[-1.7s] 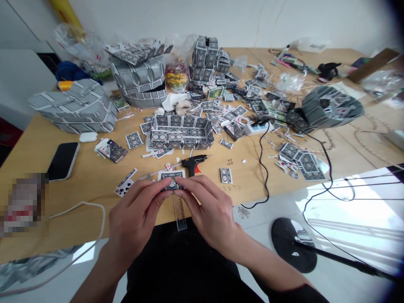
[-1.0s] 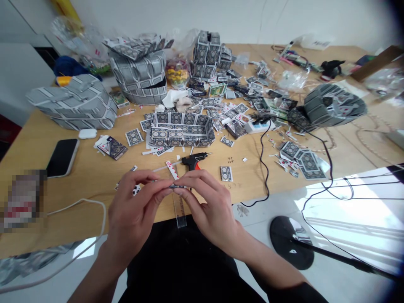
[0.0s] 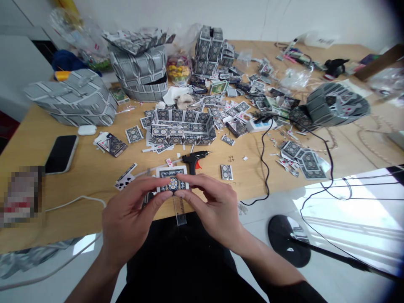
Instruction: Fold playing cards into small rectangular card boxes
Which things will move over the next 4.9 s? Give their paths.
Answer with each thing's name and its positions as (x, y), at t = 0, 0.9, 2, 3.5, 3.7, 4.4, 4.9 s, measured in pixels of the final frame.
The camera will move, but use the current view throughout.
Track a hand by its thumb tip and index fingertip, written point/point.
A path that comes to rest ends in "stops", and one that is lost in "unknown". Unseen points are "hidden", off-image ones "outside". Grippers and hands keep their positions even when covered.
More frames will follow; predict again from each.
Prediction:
black-backed clubs playing card: (172, 179) (173, 179) (177, 176) (179, 184) (180, 185) (175, 191) (179, 189)
left hand: (167, 190)/(168, 182) (166, 191)/(169, 178) (168, 188)/(177, 177) (171, 185)/(175, 183) (172, 185)/(176, 183) (166, 184)/(169, 182) (169, 187)/(171, 181)
right hand: (177, 191)/(175, 177) (182, 190)/(176, 177) (188, 189)/(179, 178) (193, 186)/(182, 184) (191, 187)/(183, 186) (183, 187)/(182, 188) (186, 184)/(187, 184)

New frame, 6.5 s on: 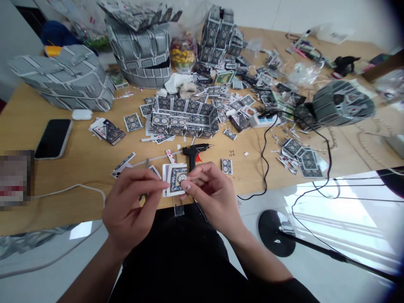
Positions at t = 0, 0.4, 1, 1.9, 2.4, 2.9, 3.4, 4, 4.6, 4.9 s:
black-backed clubs playing card: (176, 179) (176, 175) (174, 173) (179, 184) (178, 187) (167, 202) (171, 198) (173, 198) (172, 194) (169, 194)
left hand: (159, 184)/(164, 182) (168, 182)/(168, 198) (168, 180)/(165, 198) (173, 190)/(172, 208) (170, 193)/(167, 212) (160, 192)/(162, 200) (164, 197)/(168, 195) (165, 197)/(170, 196) (167, 186)/(165, 191) (162, 185)/(160, 190)
right hand: (179, 189)/(192, 179) (179, 183)/(192, 175) (175, 184)/(185, 197) (185, 172)/(191, 190) (182, 179)/(196, 198) (169, 207)/(178, 213) (176, 203)/(169, 203) (177, 200)/(174, 201) (180, 188)/(180, 192) (177, 193)/(177, 193)

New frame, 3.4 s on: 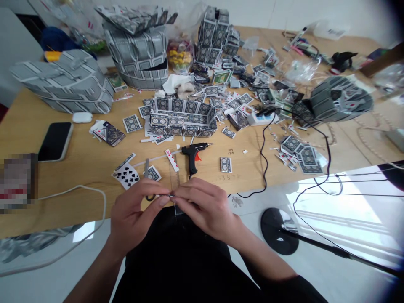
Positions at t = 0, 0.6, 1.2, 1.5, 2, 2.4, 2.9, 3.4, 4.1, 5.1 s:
black-backed clubs playing card: (170, 196) (173, 196) (171, 193) (168, 192) (173, 195) (176, 195) (173, 198) (174, 198) (173, 212) (176, 195)
left hand: (163, 196)/(167, 193) (164, 195)/(169, 195) (166, 185)/(165, 189) (161, 184)/(159, 189) (166, 192)/(163, 200) (166, 194)/(158, 210) (164, 196)/(158, 213) (165, 192)/(159, 213) (164, 193)/(164, 209) (168, 194)/(166, 188)
right hand: (175, 201)/(168, 201) (176, 198)/(173, 199) (179, 187)/(179, 191) (176, 191)/(177, 191) (175, 189)/(178, 191) (180, 186)/(180, 191) (178, 188)/(175, 191) (182, 190)/(172, 183) (170, 203)/(177, 203) (178, 197)/(173, 193)

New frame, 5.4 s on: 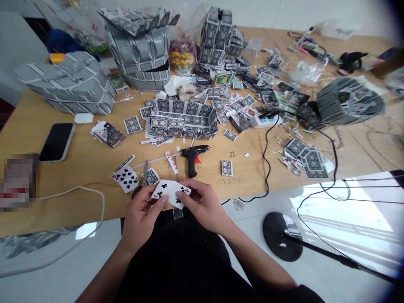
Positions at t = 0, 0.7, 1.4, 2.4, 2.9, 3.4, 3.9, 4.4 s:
black-backed clubs playing card: (170, 192) (166, 195) (171, 179) (165, 181) (165, 184) (162, 182) (165, 182) (165, 181)
left hand: (166, 196)/(163, 190) (155, 192)/(156, 187) (165, 196)/(169, 190) (165, 192)/(162, 194) (164, 192)/(159, 193) (163, 191)/(156, 194) (161, 191)/(153, 186) (159, 189)/(154, 189)
right hand: (175, 194)/(171, 191) (172, 186)/(176, 188) (171, 184)/(172, 193) (172, 191)/(166, 193) (169, 193)/(166, 188) (168, 198)/(166, 185) (170, 190)/(173, 176) (166, 193)/(168, 182)

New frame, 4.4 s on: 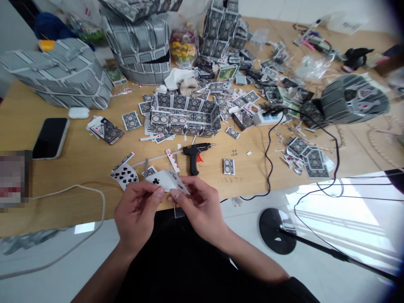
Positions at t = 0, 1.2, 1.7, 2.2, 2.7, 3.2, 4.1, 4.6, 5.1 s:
black-backed clubs playing card: (167, 181) (168, 183) (171, 181) (173, 183) (170, 185) (163, 180) (166, 188) (167, 191) (175, 198)
left hand: (161, 189)/(156, 189) (163, 189)/(149, 189) (168, 191)/(169, 200) (166, 192)/(161, 208) (159, 194)/(154, 209) (158, 194)/(159, 202) (164, 200)/(166, 206) (170, 204)/(170, 215) (163, 205)/(162, 189)
right hand: (169, 194)/(171, 182) (165, 193)/(178, 197) (168, 189)/(178, 198) (164, 196)/(174, 200) (166, 198)/(178, 203) (162, 200)/(168, 199) (173, 193)/(177, 203) (171, 197)/(181, 212) (181, 196)/(195, 209)

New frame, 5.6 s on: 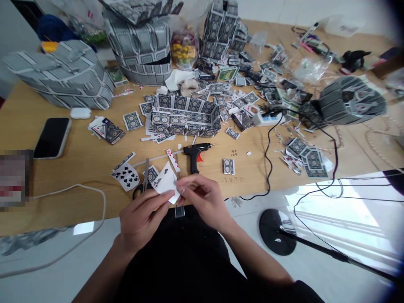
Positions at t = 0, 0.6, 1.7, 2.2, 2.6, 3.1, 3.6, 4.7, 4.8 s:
black-backed clubs playing card: (167, 183) (164, 191) (157, 185) (163, 185) (162, 184) (163, 183) (166, 186) (173, 199) (175, 197)
left hand: (166, 199)/(175, 194) (166, 202)/(173, 202) (164, 199)/(165, 196) (166, 197)/(170, 197) (167, 195)/(171, 194) (164, 196)/(165, 193) (162, 193)/(154, 191) (162, 197)/(165, 204) (163, 199)/(165, 206)
right hand: (176, 189)/(177, 184) (176, 192)/(170, 191) (175, 200)/(171, 199) (179, 187)/(174, 183) (175, 189)/(172, 184) (174, 195)/(171, 189) (171, 198)/(173, 192) (168, 205)/(178, 195) (167, 205)/(173, 194)

